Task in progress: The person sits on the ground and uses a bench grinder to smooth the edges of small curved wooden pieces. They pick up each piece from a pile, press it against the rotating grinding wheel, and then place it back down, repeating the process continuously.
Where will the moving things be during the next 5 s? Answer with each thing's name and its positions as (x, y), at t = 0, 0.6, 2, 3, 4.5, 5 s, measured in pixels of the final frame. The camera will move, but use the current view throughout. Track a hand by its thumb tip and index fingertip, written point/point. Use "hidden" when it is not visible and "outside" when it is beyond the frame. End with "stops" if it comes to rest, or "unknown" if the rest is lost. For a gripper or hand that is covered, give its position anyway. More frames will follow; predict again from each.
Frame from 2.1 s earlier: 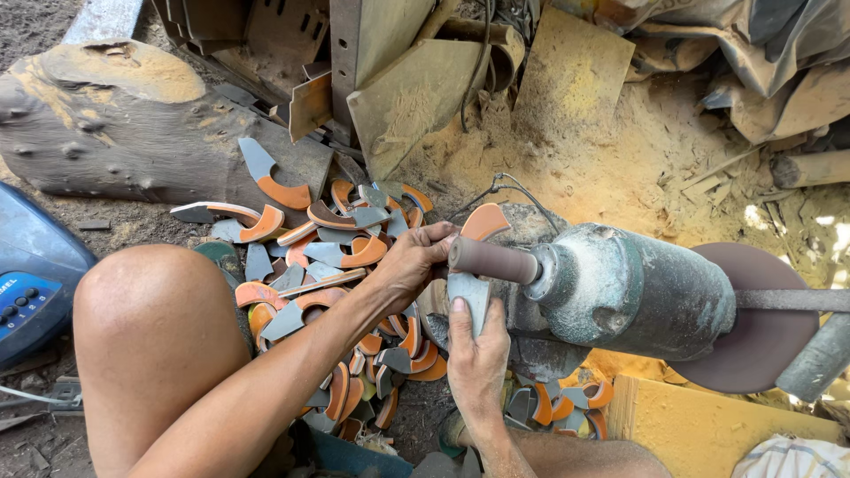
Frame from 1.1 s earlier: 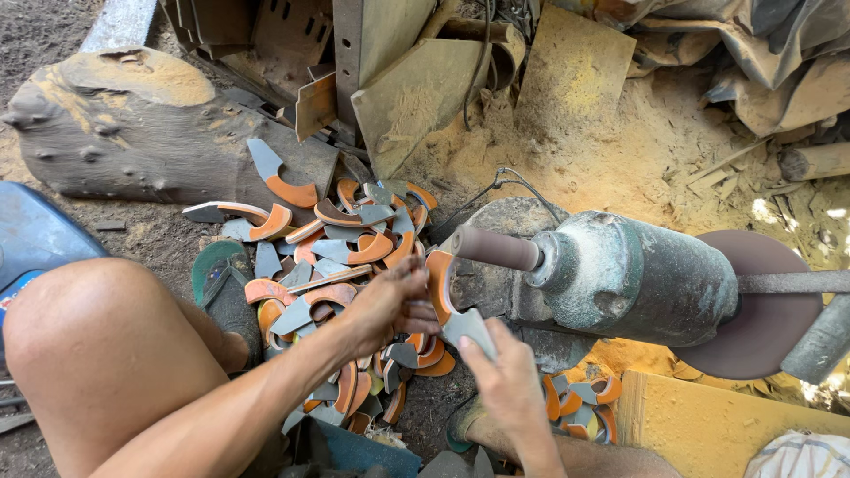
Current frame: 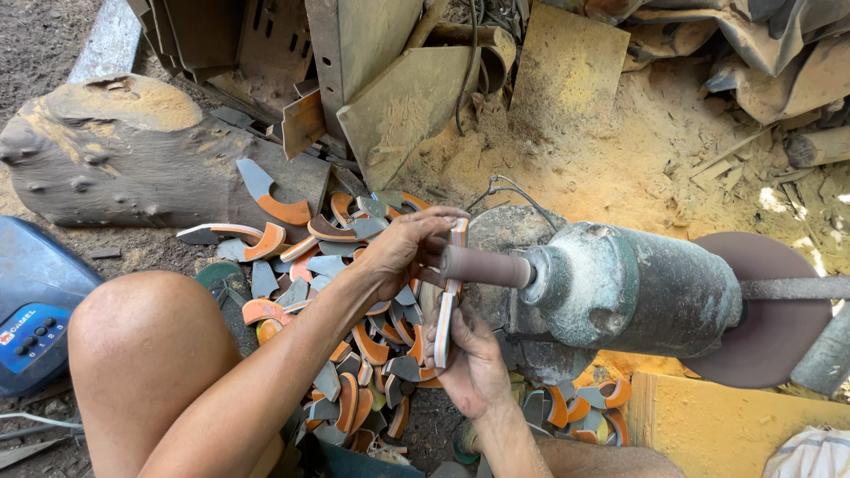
curved orange and gray wooden piece: (450, 292) (452, 288) (444, 344) (448, 332) (474, 244) (457, 256)
left hand: (447, 221)/(464, 217) (438, 213)/(456, 206) (448, 257)/(474, 285) (452, 292)/(466, 281) (450, 255)/(464, 242) (443, 265)/(458, 259)
right hand: (460, 313)/(444, 303) (467, 302)/(451, 295) (444, 358)/(434, 344) (465, 321)/(435, 343) (429, 281)/(431, 293) (421, 311)/(427, 287)

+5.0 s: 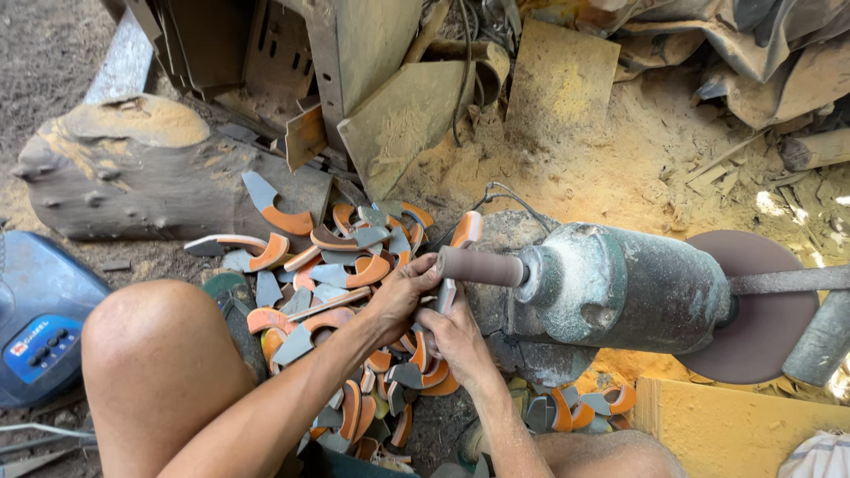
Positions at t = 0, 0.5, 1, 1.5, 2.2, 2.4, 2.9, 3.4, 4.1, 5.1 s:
curved orange and gray wooden piece: (454, 259) (449, 248) (456, 252) (437, 310) (454, 324) (458, 300) (462, 288) (455, 316) (462, 292) (451, 333)
left hand: (440, 267)/(456, 261) (451, 264)/(457, 254) (452, 272)/(463, 258) (425, 303)/(428, 294) (449, 284)/(454, 253) (454, 273)/(456, 244) (455, 262)/(458, 232) (453, 281)/(465, 251) (457, 263)/(462, 238) (446, 304)/(461, 289)
right hand: (420, 312)/(426, 289) (449, 295)/(459, 294) (449, 304)/(454, 301) (478, 307)/(469, 300) (429, 320)/(428, 335) (433, 305)/(440, 329) (439, 297)/(439, 314) (431, 314)/(430, 335) (437, 301)/(438, 319) (428, 356)/(426, 376)

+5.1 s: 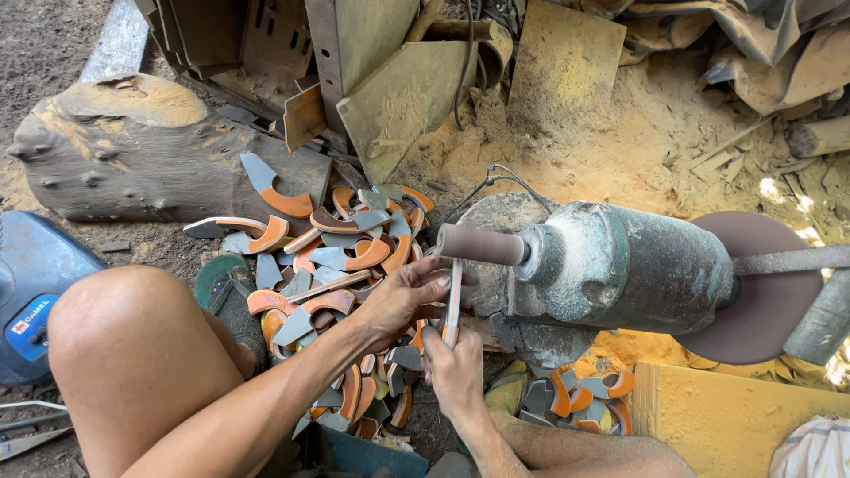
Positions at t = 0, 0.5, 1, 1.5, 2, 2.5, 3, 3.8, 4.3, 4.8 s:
curved orange and gray wooden piece: (453, 312) (463, 267) (453, 304) (449, 293) (456, 279) (448, 325) (452, 312) (458, 277) (449, 313) (451, 325)
left hand: (449, 283)/(463, 269) (462, 239)/(471, 216) (449, 269)/(461, 252) (441, 256)/(448, 236) (449, 242)/(455, 222) (438, 286)/(443, 263) (451, 259)/(462, 257) (455, 227)/(466, 219) (450, 260)/(462, 254) (451, 283)/(467, 272)
right hand: (430, 334)/(428, 355) (452, 279)/(455, 293) (441, 318)/(438, 330) (428, 289)/(426, 299) (434, 280)/(430, 284) (427, 320)/(422, 331) (460, 288)/(440, 287) (466, 258)/(449, 261) (459, 290)/(445, 294) (463, 307)/(443, 311)

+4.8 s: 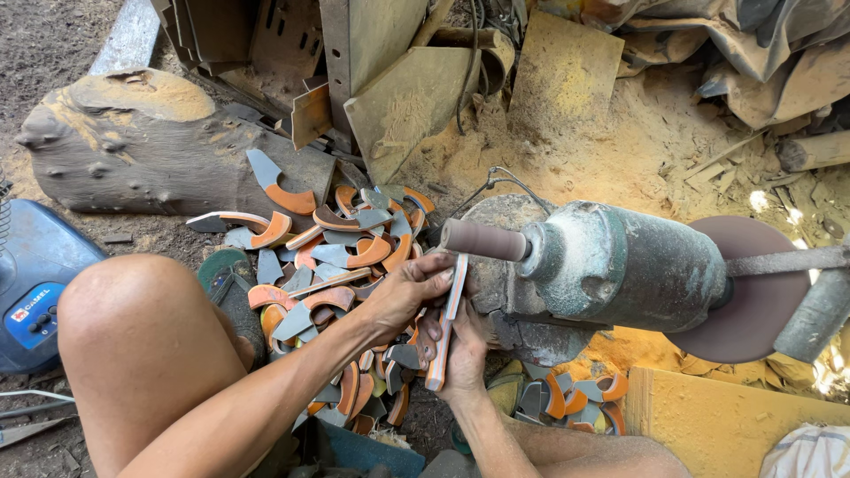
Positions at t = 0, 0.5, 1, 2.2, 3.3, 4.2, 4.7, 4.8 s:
curved orange and gray wooden piece: (449, 319) (458, 296) (464, 269) (451, 278) (442, 331) hidden hidden hidden
curved orange and gray wooden piece: hidden hidden hidden hidden hidden (420, 330) (434, 339) (436, 346)
left hand: (450, 278)/(466, 267) (448, 236)/(464, 239) (456, 219)/(472, 223) (450, 232)/(461, 222) (456, 282)/(460, 276) (417, 358)/(422, 337) (416, 376)/(424, 335) (417, 382)/(432, 357)
right hand: (461, 301)/(442, 305) (470, 269)/(457, 267) (474, 252)/(462, 250) (464, 264)/(444, 274) (447, 323)/(431, 340) (491, 394)/(502, 379) (424, 353)/(425, 333) (423, 359)/(428, 331)

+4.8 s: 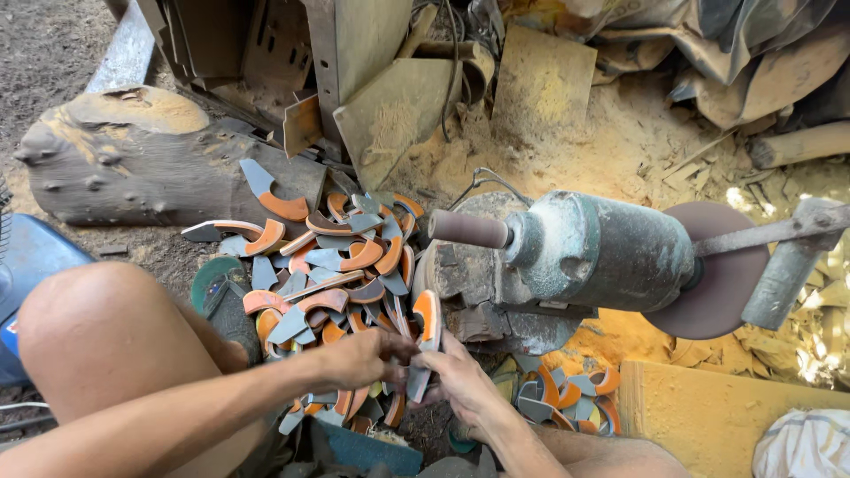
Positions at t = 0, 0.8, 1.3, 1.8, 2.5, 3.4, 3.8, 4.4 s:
curved orange and gray wooden piece: (426, 341) (440, 291) (442, 290) (441, 289) (456, 222) (437, 298) (438, 297) (432, 288)
left hand: (408, 376)/(423, 353) (441, 261)/(455, 256) (444, 265)/(458, 253) (444, 246)/(452, 248) (447, 187)/(455, 192) (435, 258)/(445, 250) (448, 276)/(460, 261) (442, 253)/(450, 253)
right hand: (414, 352)/(419, 328) (414, 299)/(415, 297) (417, 297)/(415, 299) (418, 308)/(416, 315) (441, 271)/(441, 271) (415, 318)/(414, 310) (395, 306)/(411, 290) (392, 302)/(391, 302)

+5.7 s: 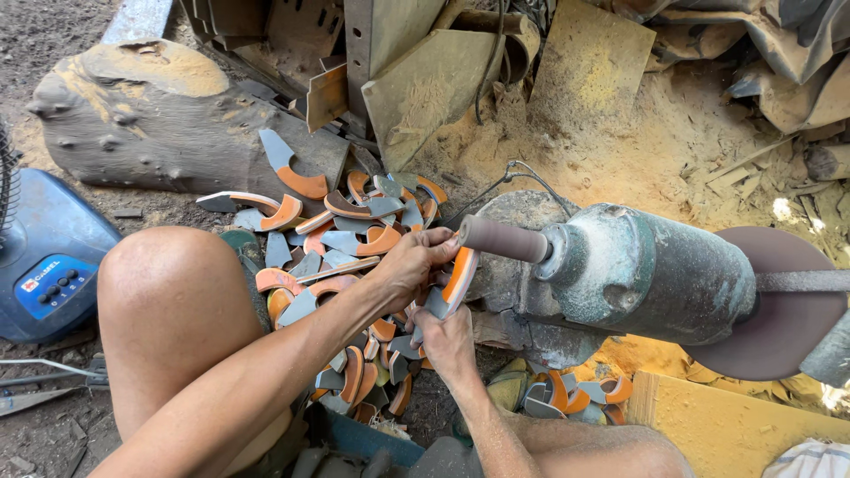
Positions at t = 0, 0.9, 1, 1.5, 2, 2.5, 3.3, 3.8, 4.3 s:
curved orange and gray wooden piece: (449, 293) (440, 298) (443, 292) (460, 239) (457, 250) (450, 309) (469, 302) (468, 303) (465, 278)
left hand: (459, 242)/(468, 249) (455, 259)/(464, 255) (457, 247)/(465, 246) (459, 191)/(464, 197) (463, 204)/(470, 210) (461, 273)/(470, 261) (452, 264)/(477, 250) (456, 267)/(477, 251) (464, 224)/(475, 221)
right hand: (418, 308)/(412, 312) (381, 306)/(374, 297) (385, 303)/(377, 304) (429, 265)/(423, 261) (419, 272)/(413, 262) (395, 319)/(398, 305) (482, 317)/(470, 298) (480, 321)/(463, 295) (482, 283)/(455, 300)

